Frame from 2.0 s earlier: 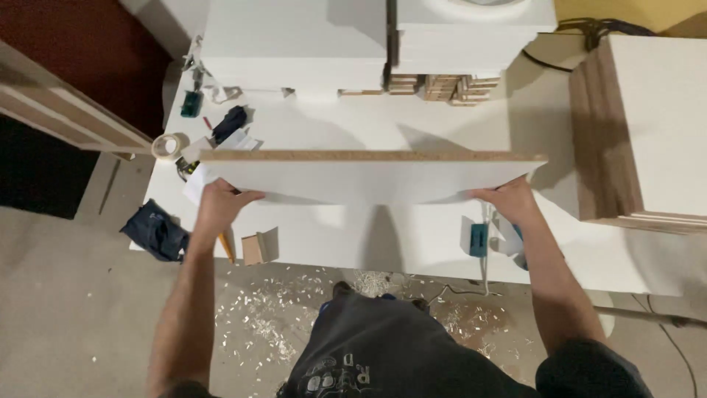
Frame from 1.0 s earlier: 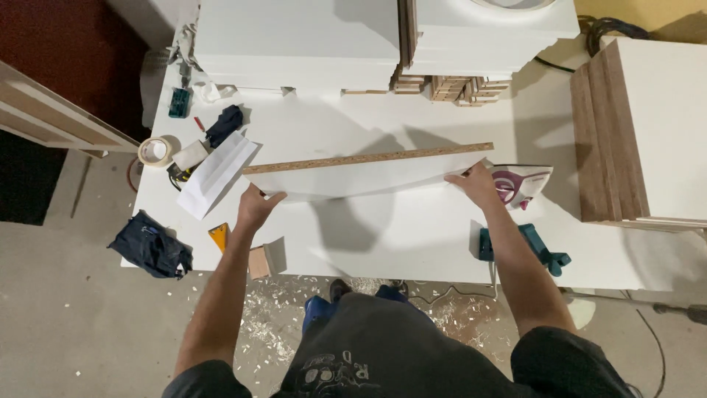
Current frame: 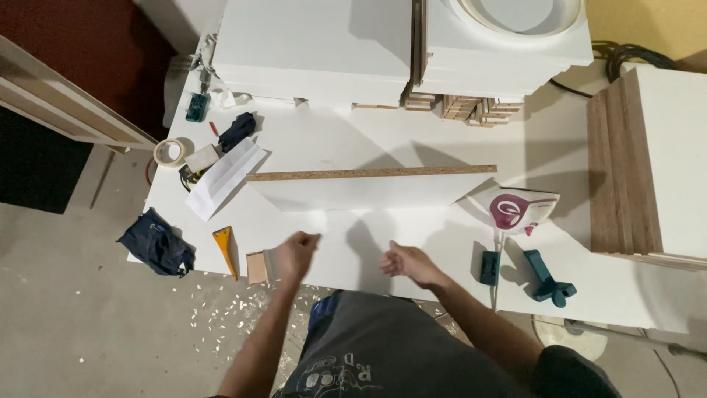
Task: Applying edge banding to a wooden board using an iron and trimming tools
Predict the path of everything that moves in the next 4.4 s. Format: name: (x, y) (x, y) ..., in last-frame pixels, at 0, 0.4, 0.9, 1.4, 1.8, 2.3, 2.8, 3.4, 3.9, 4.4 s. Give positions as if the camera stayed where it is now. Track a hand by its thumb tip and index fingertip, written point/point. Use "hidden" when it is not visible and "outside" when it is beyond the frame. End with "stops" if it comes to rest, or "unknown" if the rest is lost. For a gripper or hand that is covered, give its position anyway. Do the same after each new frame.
white edge banding strip: hidden hidden hidden (501, 40) (507, 5) (394, 240) (385, 219) (366, 174) stops
left hand: (323, 237)/(319, 241) (326, 228)/(342, 227) (323, 227)/(323, 241) (348, 242)/(346, 255) (352, 239)/(351, 247) (364, 257)/(367, 243) (298, 238)/(294, 238) (250, 179)/(248, 173) stops
right hand: (392, 240)/(384, 258) (351, 270)/(333, 235) (436, 178)/(432, 178) (525, 40)/(516, 37) (527, 10)/(524, 16) (429, 231)/(421, 232) (474, 212)/(472, 208) (484, 168)/(485, 161) (490, 166)/(490, 163) (491, 165)/(491, 162)

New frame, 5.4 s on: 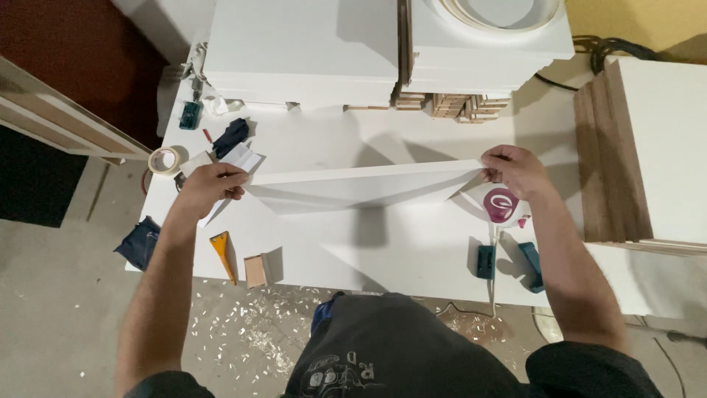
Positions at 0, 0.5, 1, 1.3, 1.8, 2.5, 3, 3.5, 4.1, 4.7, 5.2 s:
folded sheet of paper: (237, 161) (210, 172) (213, 123) (345, 173) (434, 175) (427, 174) (442, 170) (445, 170) (425, 171) (448, 161) (451, 161)
left hand: (245, 178)/(244, 174) (236, 200)/(237, 192) (206, 145)/(206, 138) (319, 146)/(330, 138) (387, 175)/(385, 159) (384, 171)/(392, 159) (414, 171)/(421, 165) (422, 170)/(429, 167) (372, 175)/(378, 173) (418, 167)/(419, 166) (417, 168)/(416, 169)
right hand: (484, 160)/(484, 157) (485, 160)/(486, 160) (488, 160)/(488, 156) (485, 158)/(484, 155) (480, 159)/(480, 155) (480, 157)/(479, 152) (487, 155)/(487, 151) (477, 169)/(473, 160) (479, 169)/(477, 162) (522, 185)/(522, 166) (499, 208)/(512, 203)

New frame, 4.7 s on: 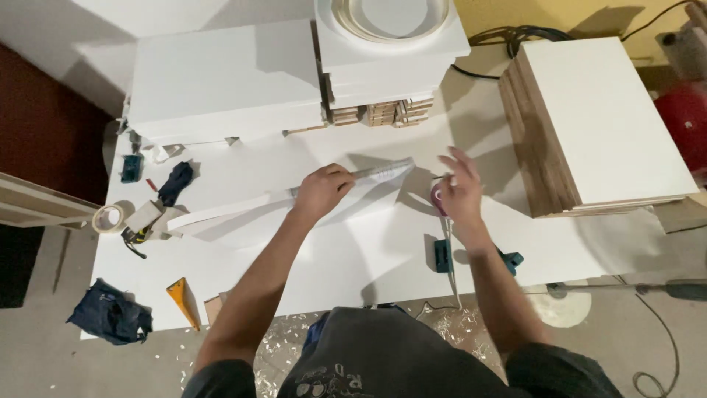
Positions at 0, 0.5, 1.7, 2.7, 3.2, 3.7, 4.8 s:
folded sheet of paper: (358, 177) (358, 177) (354, 184) (330, 192) stops
purple and white clothes iron: (443, 196) (452, 188) (406, 162) (356, 174) (418, 158) (352, 177) (420, 158)
left hand: (352, 182)/(353, 182) (350, 183)/(350, 185) (353, 188)/(348, 188) (278, 208)/(278, 206) stops
right hand: (450, 181)/(443, 164) (441, 205)/(452, 198) (386, 158)/(408, 142) (339, 167)/(365, 151) (399, 152)/(429, 142) (333, 165)/(362, 156) (402, 151)/(431, 142)

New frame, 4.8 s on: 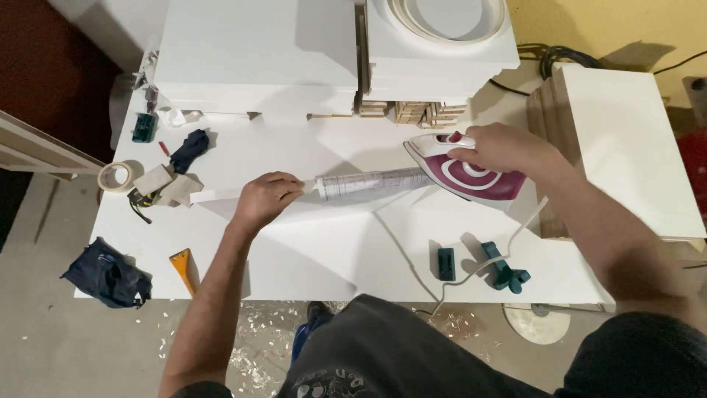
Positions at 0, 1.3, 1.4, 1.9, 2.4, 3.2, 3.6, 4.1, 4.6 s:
folded sheet of paper: (373, 185) (373, 185) (373, 185) (373, 185) (350, 190) (296, 200) (249, 207) (220, 211) (208, 218)
purple and white clothes iron: (467, 168) (417, 173) (441, 171) (442, 173) (396, 177) (320, 185) (273, 190) (242, 194) (217, 195)
left hand: (300, 192)/(300, 191) (301, 192)/(299, 192) (300, 192)/(299, 191) (300, 193)/(299, 193) (330, 202)/(320, 202) (286, 202)/(284, 206) (243, 205)/(243, 210) (217, 207)/(218, 213) (197, 210)/(207, 210)
right hand: (448, 157)/(474, 153) (399, 159)/(420, 148) (420, 158)/(442, 145) (420, 159)/(445, 153) (375, 164)/(399, 155) (294, 174)/(326, 163) (243, 176)/(278, 166) (210, 181)/(247, 169) (183, 185)/(219, 170)

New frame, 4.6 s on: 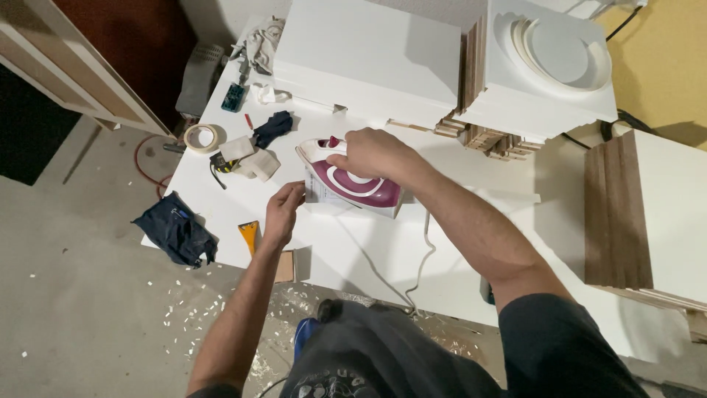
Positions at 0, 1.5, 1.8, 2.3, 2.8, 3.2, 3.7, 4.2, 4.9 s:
folded sheet of paper: (331, 195) (328, 195) (326, 200) (326, 202) (339, 199) (363, 196) (398, 200) (410, 199) (401, 139)
purple and white clothes iron: (352, 175) (350, 176) (337, 175) (339, 176) (378, 181) (429, 185) (493, 190) (554, 199) (570, 213)
left hand: (304, 185)/(308, 187) (300, 189)/(308, 183) (299, 190)/(306, 185) (299, 193)/(307, 187) (338, 194)/(337, 196) (373, 197)/(371, 199) (423, 202)/(419, 204) (437, 201)/(432, 203) (460, 119)/(432, 123)
right hand: (332, 159)/(354, 152) (330, 163)/(352, 154) (316, 162)/(339, 153) (320, 163)/(342, 155) (358, 167)/(380, 159) (411, 170)/(427, 163) (473, 178)/(485, 170) (535, 185)/(543, 178) (561, 218)/(576, 225)

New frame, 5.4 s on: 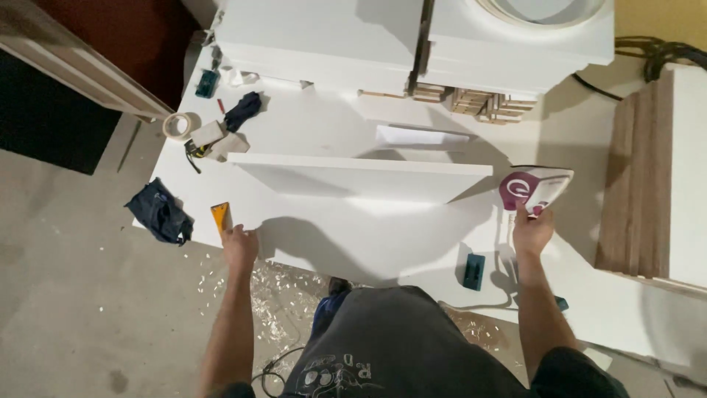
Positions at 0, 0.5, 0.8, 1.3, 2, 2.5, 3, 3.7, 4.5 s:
purple and white clothes iron: (532, 189) (518, 187) stops
small wooden block: hidden (248, 234) (296, 218) (483, 176) (368, 161) (216, 157) (246, 166) (436, 173) (422, 167)
left hand: (249, 230)/(243, 226) (265, 228)/(251, 220) (303, 228)/(296, 206) (263, 185)/(228, 162) (282, 182)/(267, 164) (287, 182)/(274, 168) (288, 183)/(273, 167) (275, 179)/(256, 170) (274, 178)/(259, 166)
right hand: (519, 202)/(536, 212) (516, 214)/(527, 217) (381, 250)/(387, 230) (477, 196)/(493, 172) (368, 182)/(386, 165) (232, 173)/(249, 156) (264, 178)/(268, 150) (436, 188)/(450, 165) (422, 186)/(425, 158)

